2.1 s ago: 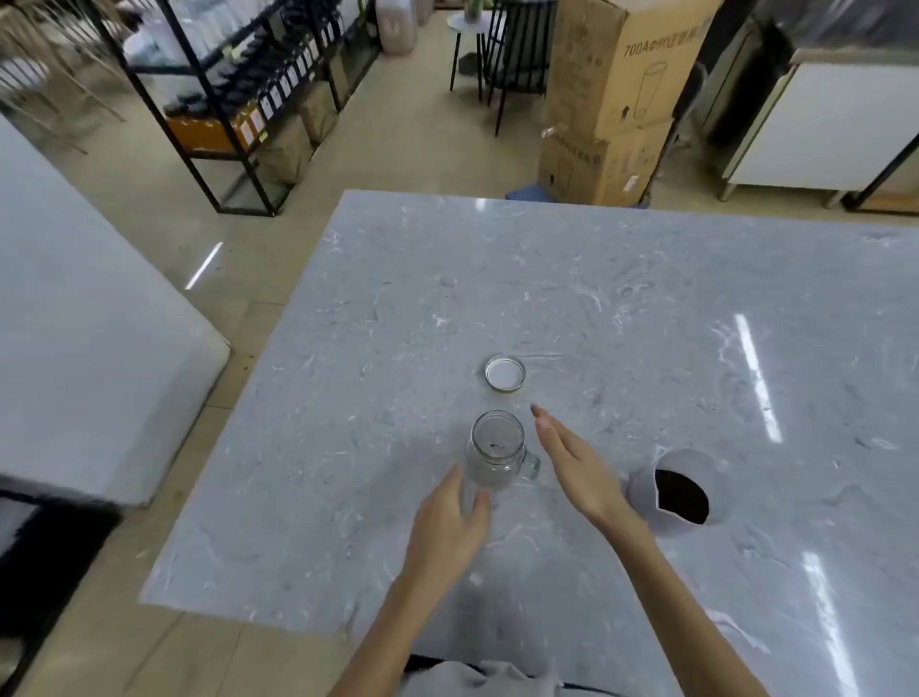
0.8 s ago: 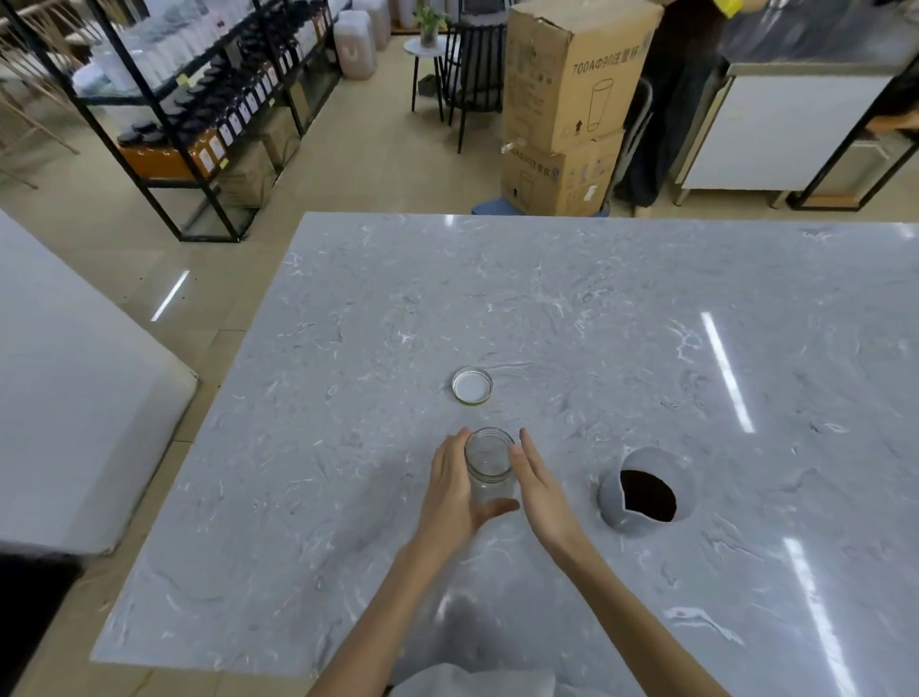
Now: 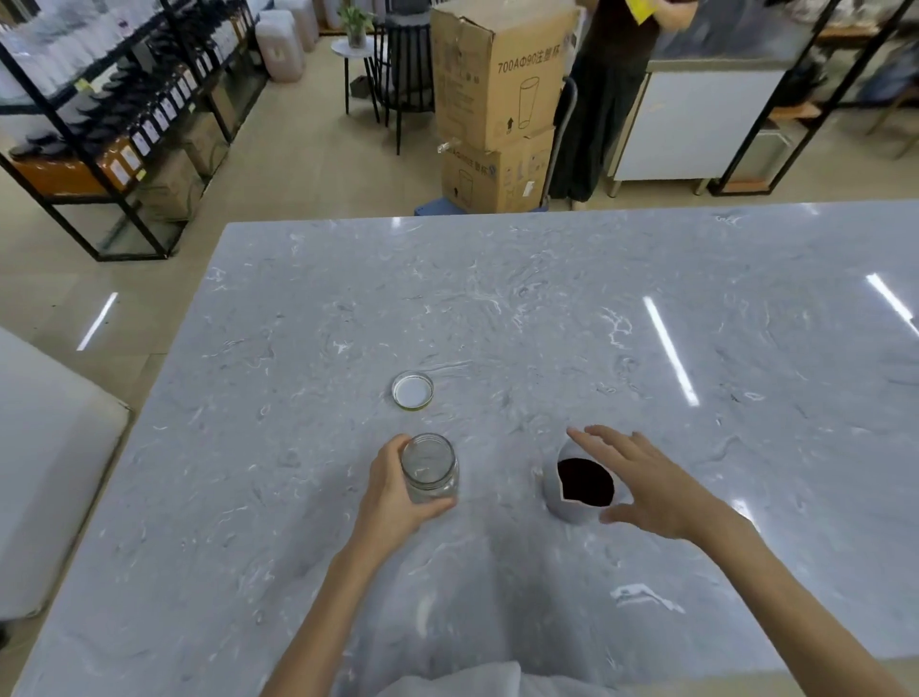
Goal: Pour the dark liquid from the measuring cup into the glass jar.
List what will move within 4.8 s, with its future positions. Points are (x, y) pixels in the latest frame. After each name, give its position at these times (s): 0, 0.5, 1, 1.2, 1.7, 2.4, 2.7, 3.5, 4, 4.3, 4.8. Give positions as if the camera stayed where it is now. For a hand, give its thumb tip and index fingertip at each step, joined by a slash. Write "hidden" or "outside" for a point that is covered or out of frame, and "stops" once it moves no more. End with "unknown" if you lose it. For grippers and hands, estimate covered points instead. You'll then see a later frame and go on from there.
translucent plastic measuring cup: (583, 479) (553, 471) (544, 461) (537, 471) (543, 476) (539, 466) (532, 463) (516, 451) (559, 447) (560, 458) (552, 468)
left hand: (454, 507)/(409, 442) (455, 503)/(409, 439) (458, 504)/(409, 439) (459, 503)/(410, 438) (457, 504)/(411, 440) (460, 504)/(413, 439) (456, 501)/(410, 446) (458, 495)/(415, 432) (461, 491)/(417, 431) (466, 491)/(421, 432) (476, 495)/(433, 436)
right hand: (591, 523)/(575, 423) (544, 495)/(552, 426) (534, 486)/(542, 416) (524, 502)/(532, 423) (592, 515)/(614, 471) (527, 505)/(568, 427) (514, 501)/(558, 429) (499, 483)/(531, 416) (539, 481)/(574, 417) (541, 492)/(579, 427) (533, 497)/(569, 440)

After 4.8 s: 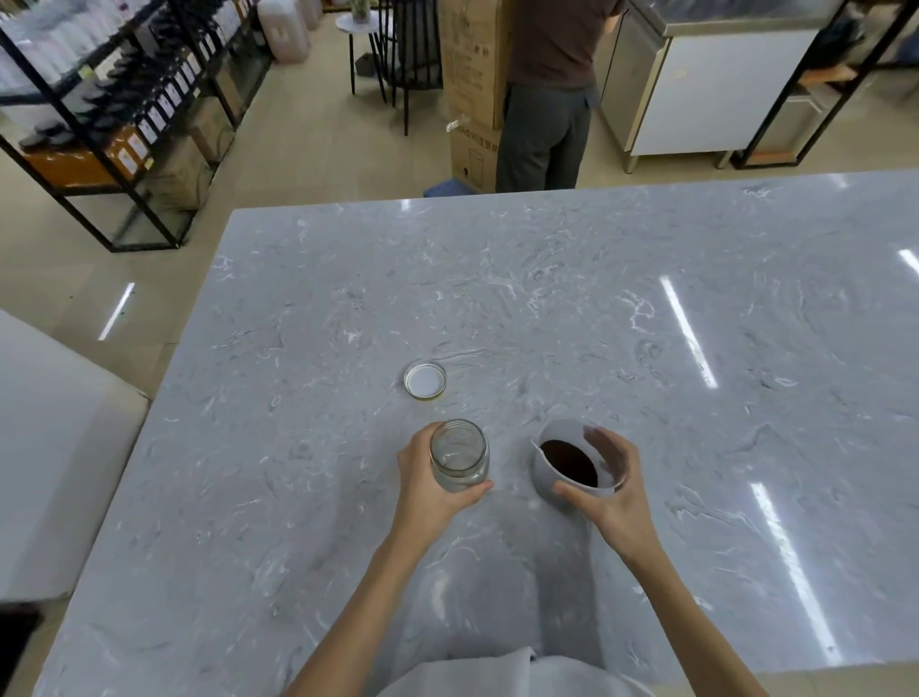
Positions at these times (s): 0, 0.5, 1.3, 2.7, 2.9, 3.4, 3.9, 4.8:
glass jar with handle: (459, 454) (554, 471) (587, 456) (582, 453) (580, 452) (573, 450) stops
translucent plastic measuring cup: (573, 461) (624, 439) (656, 438) (644, 419) (638, 415) (628, 411) (636, 417) (626, 405)
left hand: (493, 489)/(448, 427) (579, 505)/(538, 443) (608, 498)/(577, 436) (614, 483)/(580, 423) (614, 482)/(577, 422) stops
right hand: (553, 491)/(590, 432) (602, 482)/(626, 413) (638, 473)/(638, 410) (658, 436)/(628, 407) (655, 430)/(626, 406) (649, 422)/(622, 405) (654, 429)/(625, 410) (644, 415)/(609, 399)

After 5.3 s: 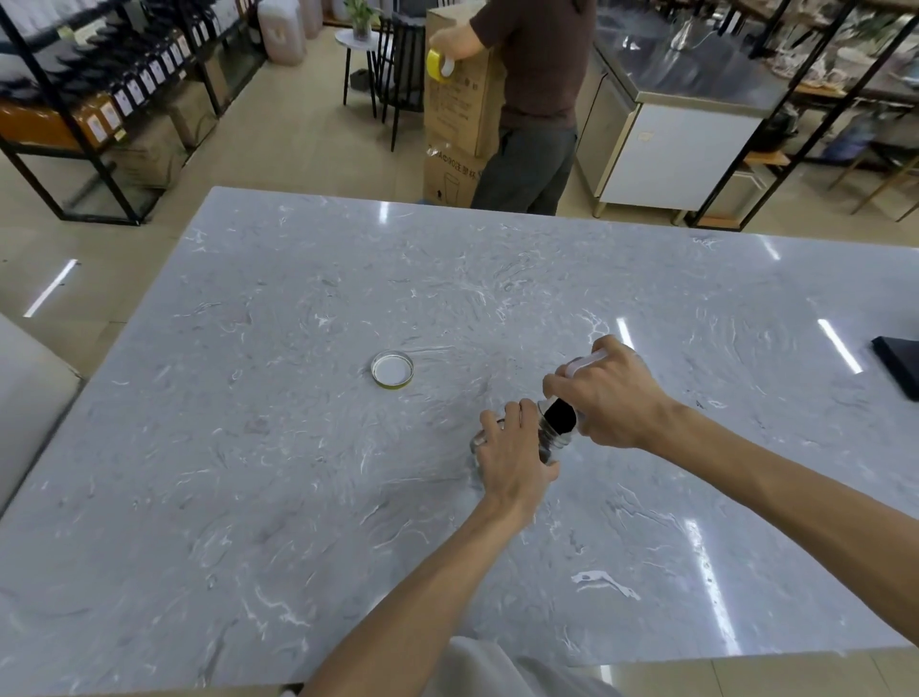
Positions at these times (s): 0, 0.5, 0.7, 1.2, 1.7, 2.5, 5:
glass jar with handle: (527, 437) (525, 437) (535, 432) (573, 288) (598, 200) (617, 139) (536, 181)
translucent plastic measuring cup: (574, 394) (569, 394) (573, 378) (682, 77) outside outside outside
left hand: (560, 465)/(529, 415) (557, 462)/(528, 418) (566, 452)/(531, 406) (637, 283)/(585, 228) (687, 191)/(637, 123) (719, 119)/(679, 23) (626, 183)/(556, 106)
right hand: (588, 404)/(560, 389) (588, 404)/(557, 391) (594, 393)/(554, 378) (677, 197)/(610, 158) outside/(647, 3) outside outside

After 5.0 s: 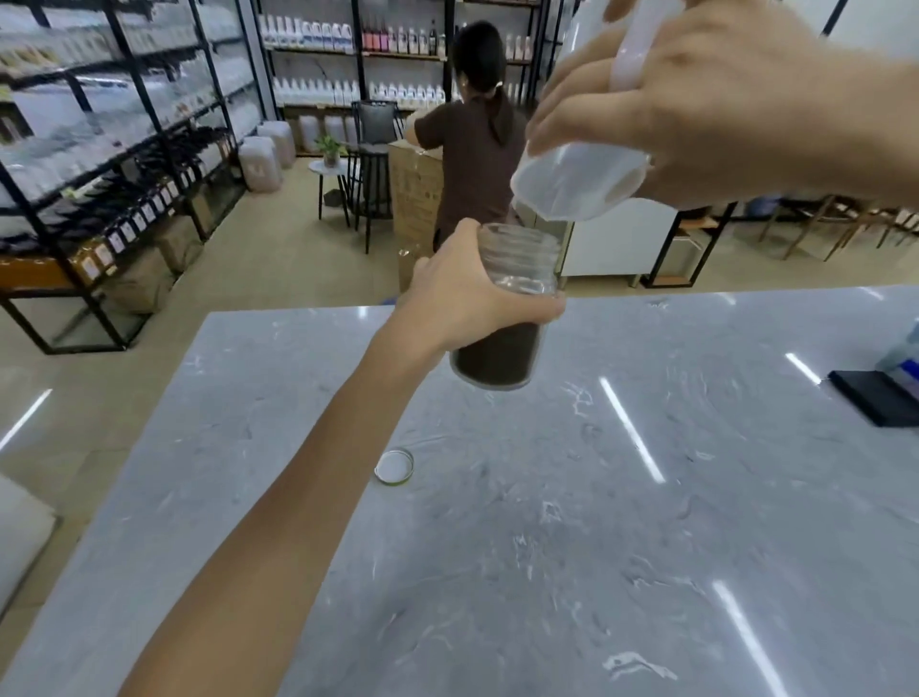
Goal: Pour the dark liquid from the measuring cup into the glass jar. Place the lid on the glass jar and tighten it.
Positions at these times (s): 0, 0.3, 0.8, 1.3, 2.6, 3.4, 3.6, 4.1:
glass jar with handle: (505, 308) (508, 321) (486, 360) (415, 521) (424, 545) (431, 546) stops
translucent plastic measuring cup: (592, 122) (571, 158) (549, 234) (560, 489) (579, 504) (595, 506) stops
left hand: (574, 307)/(512, 250) (568, 318)/(509, 264) (531, 361)/(479, 309) (451, 547)/(405, 497) (463, 572)/(412, 522) stops
right hand: (627, 176)/(543, 161) (615, 203)/(529, 175) (541, 312)/(538, 191) (546, 518)/(575, 467) (581, 537)/(599, 479) (669, 486)/(663, 479) (503, 439)/(499, 442) (386, 487)/(374, 450)

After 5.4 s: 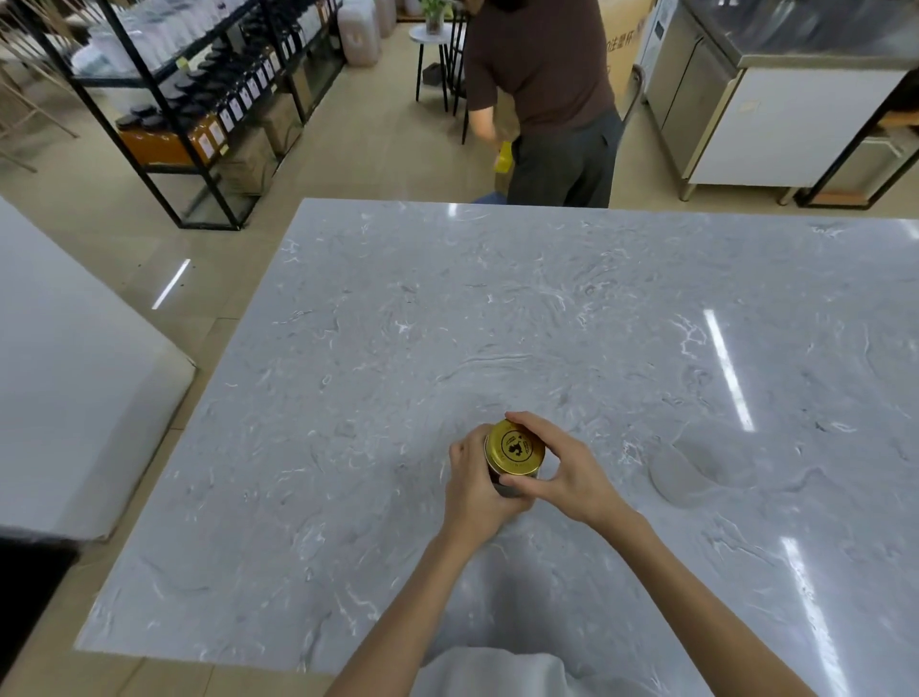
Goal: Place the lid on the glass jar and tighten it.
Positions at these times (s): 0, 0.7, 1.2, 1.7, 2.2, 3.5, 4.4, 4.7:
left hand: (536, 491)/(506, 428) (542, 480)/(508, 432) (542, 487)/(501, 428) (544, 488)/(500, 428) (530, 459)/(519, 441) (541, 480)/(534, 450) (547, 461)/(532, 449) (544, 465)/(536, 451)
right hand: (500, 477)/(505, 416) (477, 473)/(522, 420) (514, 455)/(528, 423) (522, 446)/(537, 415) (489, 430)/(506, 423) (499, 458)/(502, 442) (510, 433)/(517, 435) (509, 440)/(518, 430)

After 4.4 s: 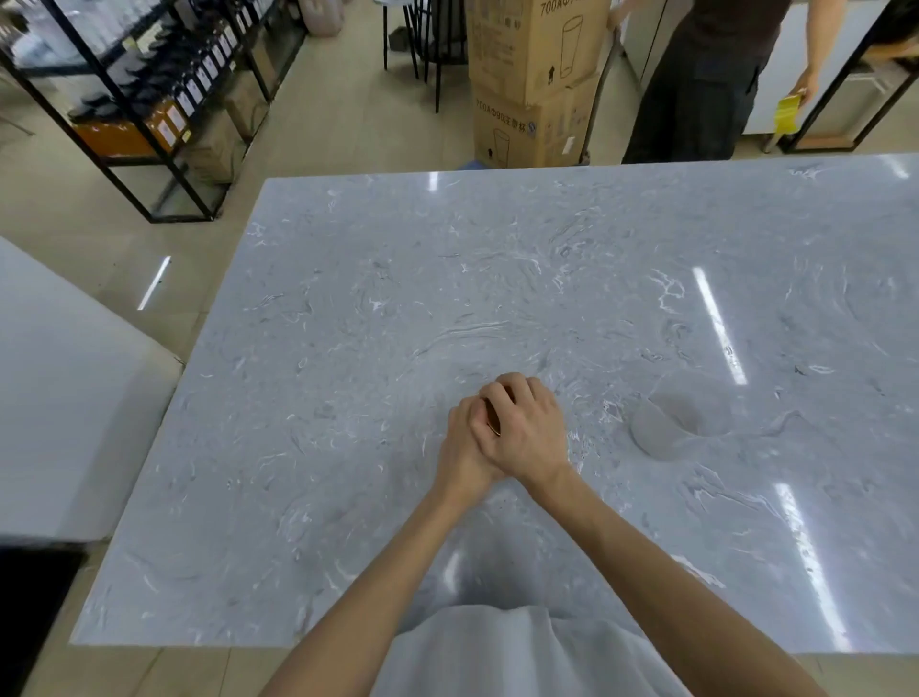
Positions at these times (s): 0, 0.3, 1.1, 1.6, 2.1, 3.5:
glass jar with handle: hidden hidden hidden (513, 437) (510, 421) (478, 306)
translucent plastic measuring cup: (679, 417) (679, 417) (679, 417) (679, 417) (679, 417) (580, 314)
gold metal jar lid: (495, 417) (494, 415) (506, 418) (513, 421) (510, 410) (476, 290)
left hand: (525, 426)/(511, 415) (522, 430)/(515, 417) (529, 434)/(531, 426) (540, 488)/(486, 394) (531, 449)/(504, 380) (486, 329)/(475, 260)
right hand: (485, 401)/(493, 402) (484, 407)/(493, 396) (490, 419)/(494, 417) (530, 451)/(491, 379) (627, 416)/(676, 337) (557, 322)/(600, 269)

